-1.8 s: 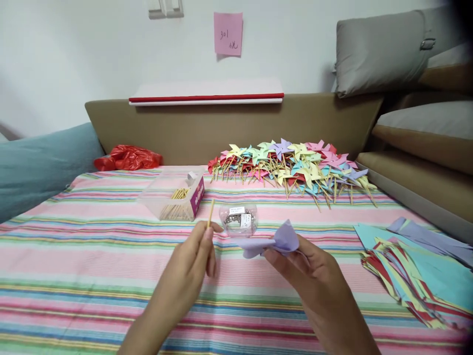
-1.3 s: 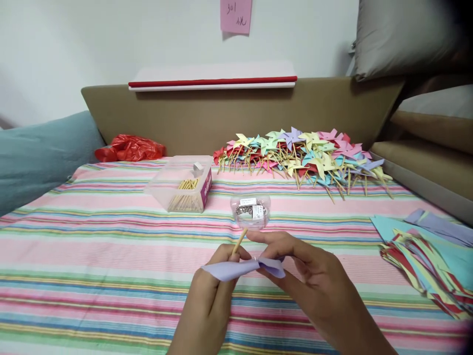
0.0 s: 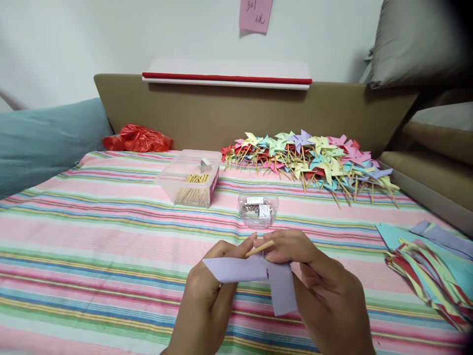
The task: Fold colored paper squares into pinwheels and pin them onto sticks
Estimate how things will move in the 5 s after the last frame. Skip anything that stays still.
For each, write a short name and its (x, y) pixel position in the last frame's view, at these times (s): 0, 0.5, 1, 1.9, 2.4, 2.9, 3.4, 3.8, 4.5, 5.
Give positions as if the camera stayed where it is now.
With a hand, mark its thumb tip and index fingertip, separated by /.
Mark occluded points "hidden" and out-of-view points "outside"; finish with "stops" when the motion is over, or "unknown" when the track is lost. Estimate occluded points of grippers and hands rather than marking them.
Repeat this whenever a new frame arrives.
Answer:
purple paper pinwheel: (259, 272) (262, 275) (261, 269) (269, 280) (270, 240) (260, 230) (239, 217) (240, 218) (231, 204) (237, 201)
wooden stick: (257, 249) (259, 251) (262, 253) (264, 264) (258, 260) (253, 257) (238, 248) (239, 271) (240, 245) (245, 242)
left hand: (242, 268)/(262, 243) (244, 268)/(261, 239) (244, 269)/(266, 246) (231, 275)/(264, 250) (256, 266)/(256, 294) (259, 257)/(263, 283) (246, 246)/(252, 257) (248, 244)/(253, 247) (224, 229)/(225, 223) (227, 232)/(231, 239)
right hand: (276, 260)/(269, 264) (280, 263)/(272, 266) (274, 261)/(278, 261) (282, 263)/(285, 249) (277, 243)/(300, 209) (285, 228)/(303, 209) (263, 241)/(254, 250) (277, 231)/(260, 236) (239, 261)/(240, 286) (244, 258)/(245, 283)

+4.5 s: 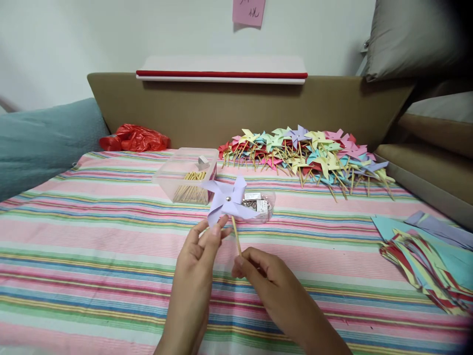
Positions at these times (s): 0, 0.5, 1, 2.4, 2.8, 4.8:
purple paper pinwheel: (228, 200) (234, 197) (228, 193) (322, 136) stops
wooden stick: (237, 240) (241, 236) (230, 232) hidden hidden hidden
left hand: (221, 224)/(221, 219) (224, 227)/(227, 234) (237, 237)/(240, 240) (249, 245)/(257, 262) (255, 248)/(260, 262) (258, 252)/(263, 266)
right hand: (235, 255)/(237, 279) (241, 252)/(242, 276) (230, 255)/(225, 271) (392, 195)/(395, 195) (437, 274)/(434, 243) unknown

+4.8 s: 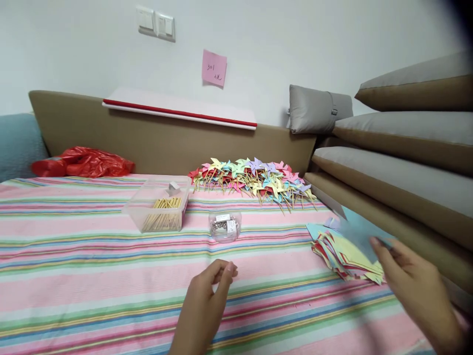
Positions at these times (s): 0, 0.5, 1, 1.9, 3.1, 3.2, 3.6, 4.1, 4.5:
light blue paper square: hidden (223, 262) (230, 260) (241, 250) (243, 252) (243, 252) (244, 253) (244, 259) (247, 258)
left hand: (234, 262)/(238, 276) (220, 258)/(222, 256) (230, 255)/(233, 250) (235, 256)/(239, 248) (244, 259)/(249, 259) (242, 258)/(248, 257) (246, 260)/(253, 258) (248, 263)/(251, 268) (247, 263)/(249, 274)

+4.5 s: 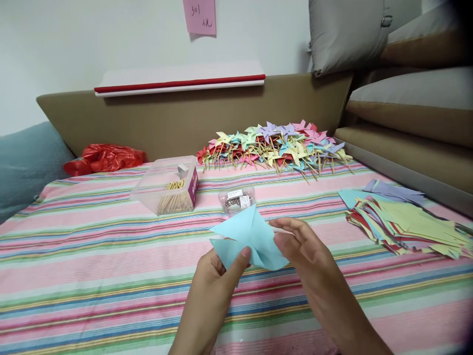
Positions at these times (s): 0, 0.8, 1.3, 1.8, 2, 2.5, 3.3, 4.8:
light blue paper square: (250, 240) (259, 263) (258, 245) (257, 243) (255, 241) (248, 242) (238, 236) (252, 238)
left hand: (252, 245)/(258, 256) (259, 264)/(260, 251) (254, 249)/(244, 230) (253, 242)/(252, 256) (250, 240)/(248, 256) (244, 239)/(239, 255) (234, 235)/(228, 251) (249, 243)/(243, 253)
right hand: (275, 233)/(276, 225) (258, 264)/(257, 241) (262, 239)/(266, 229) (262, 237)/(262, 233) (264, 236)/(262, 239) (258, 241)/(256, 247) (255, 264)/(247, 269) (260, 244)/(273, 238)

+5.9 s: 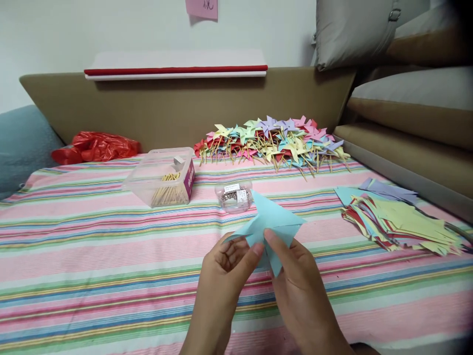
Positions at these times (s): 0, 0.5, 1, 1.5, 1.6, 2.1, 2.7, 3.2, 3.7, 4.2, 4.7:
light blue paper square: (268, 229) (253, 236) (230, 230) (241, 233) (243, 234) (248, 232) (250, 232) (253, 249) (251, 263) (258, 233) (246, 238)
left hand: (262, 242)/(255, 238) (246, 234)/(243, 249) (226, 225)/(226, 238) (240, 232)/(239, 245) (243, 234)/(243, 243) (246, 236)/(247, 241) (250, 238)/(244, 252) (247, 245)/(231, 269) (247, 255)/(233, 280) (255, 241)/(253, 237) (246, 236)/(244, 248)
right hand: (267, 228)/(258, 225) (261, 231)/(253, 228) (255, 258)/(241, 255) (253, 245)/(252, 249) (254, 243)/(254, 248) (254, 243)/(258, 251) (256, 241)/(259, 249) (269, 233)/(258, 235) (249, 257)/(244, 246) (263, 231)/(253, 222) (254, 236)/(248, 231)

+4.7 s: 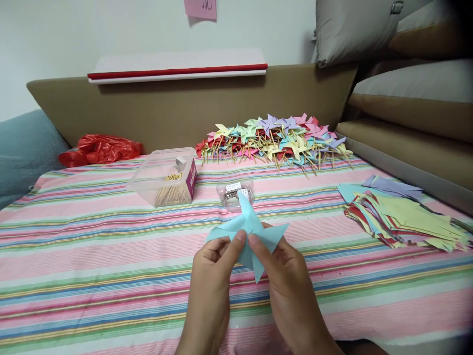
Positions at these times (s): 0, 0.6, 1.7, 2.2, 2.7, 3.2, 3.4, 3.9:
light blue paper square: (248, 235) (227, 232) (241, 230) (242, 230) (246, 231) (248, 239) (248, 241) (231, 238)
left hand: (248, 233)/(245, 245) (226, 228)/(223, 245) (245, 233)/(243, 245) (247, 235)/(244, 248) (251, 238)/(238, 255) (252, 238)/(231, 265) (253, 241)/(239, 263) (233, 237)/(216, 264)
right hand: (255, 232)/(250, 228) (252, 255)/(243, 259) (258, 238)/(257, 242) (256, 239)/(257, 244) (255, 239)/(260, 246) (254, 242)/(253, 243) (253, 244)/(252, 249) (250, 235)/(248, 239)

